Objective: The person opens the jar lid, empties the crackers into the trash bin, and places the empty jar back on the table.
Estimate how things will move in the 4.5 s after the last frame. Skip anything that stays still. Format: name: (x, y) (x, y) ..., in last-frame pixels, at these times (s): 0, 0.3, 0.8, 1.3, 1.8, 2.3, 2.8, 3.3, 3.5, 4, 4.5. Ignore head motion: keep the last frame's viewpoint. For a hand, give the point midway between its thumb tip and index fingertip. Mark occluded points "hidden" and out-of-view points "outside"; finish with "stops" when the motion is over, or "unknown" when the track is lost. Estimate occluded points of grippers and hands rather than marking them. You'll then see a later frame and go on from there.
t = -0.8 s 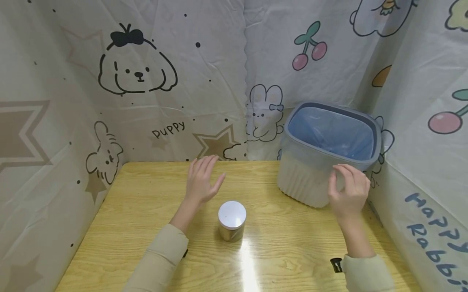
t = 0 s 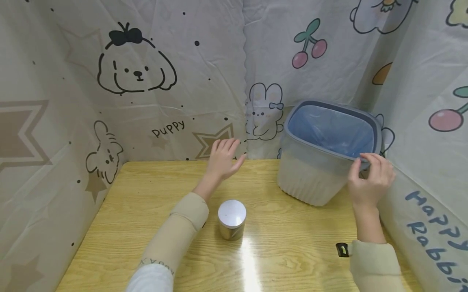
left hand: (242, 148) (254, 141) (274, 128) (287, 122) (290, 120) (288, 121) (290, 122) (289, 123) (288, 123) (284, 123) (282, 124)
right hand: (357, 156) (363, 152) (369, 147) (373, 143) (375, 139) (373, 141) (371, 143) (369, 142) (368, 141) (363, 140) (360, 139)

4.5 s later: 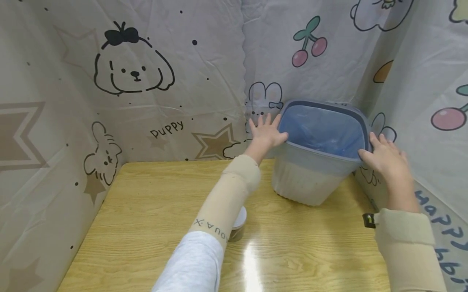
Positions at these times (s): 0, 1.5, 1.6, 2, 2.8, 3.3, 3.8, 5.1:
blue and white trash bin: (318, 152) (304, 152) (303, 152) (296, 152) (285, 151) (275, 151) (269, 150) (252, 148)
right hand: (361, 139) (344, 136) (344, 136) (337, 136) unknown

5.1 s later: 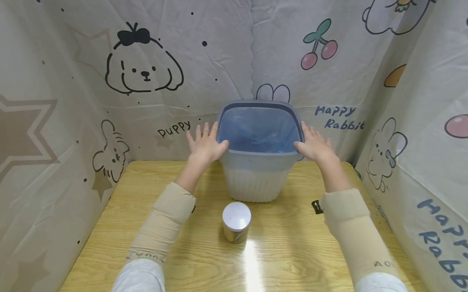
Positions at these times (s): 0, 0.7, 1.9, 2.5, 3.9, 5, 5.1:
blue and white trash bin: (259, 150) hidden (246, 147) stops

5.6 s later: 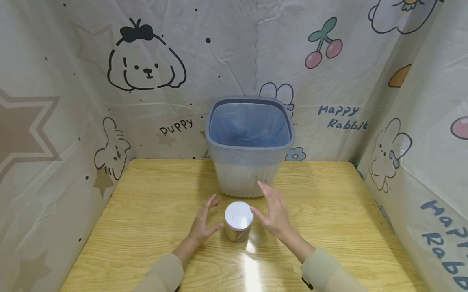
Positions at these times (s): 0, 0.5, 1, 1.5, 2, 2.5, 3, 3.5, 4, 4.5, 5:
left hand: (219, 207) (226, 212) (232, 217) stops
right hand: (254, 193) (244, 209) (239, 215) stops

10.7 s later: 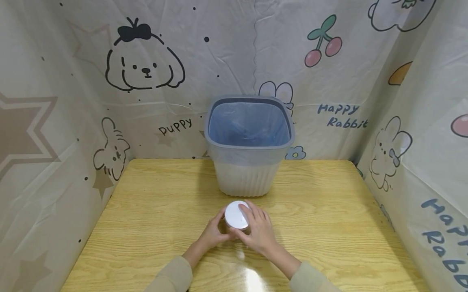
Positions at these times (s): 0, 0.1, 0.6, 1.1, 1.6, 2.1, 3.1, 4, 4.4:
round white jar lid: (238, 214) (238, 214) (238, 214) (238, 214) (238, 214) (238, 215) (249, 204) (266, 199) (274, 197)
right hand: (235, 214) (235, 214) (235, 214) (236, 215) (236, 215) (237, 214) (247, 206) (264, 201) (271, 199)

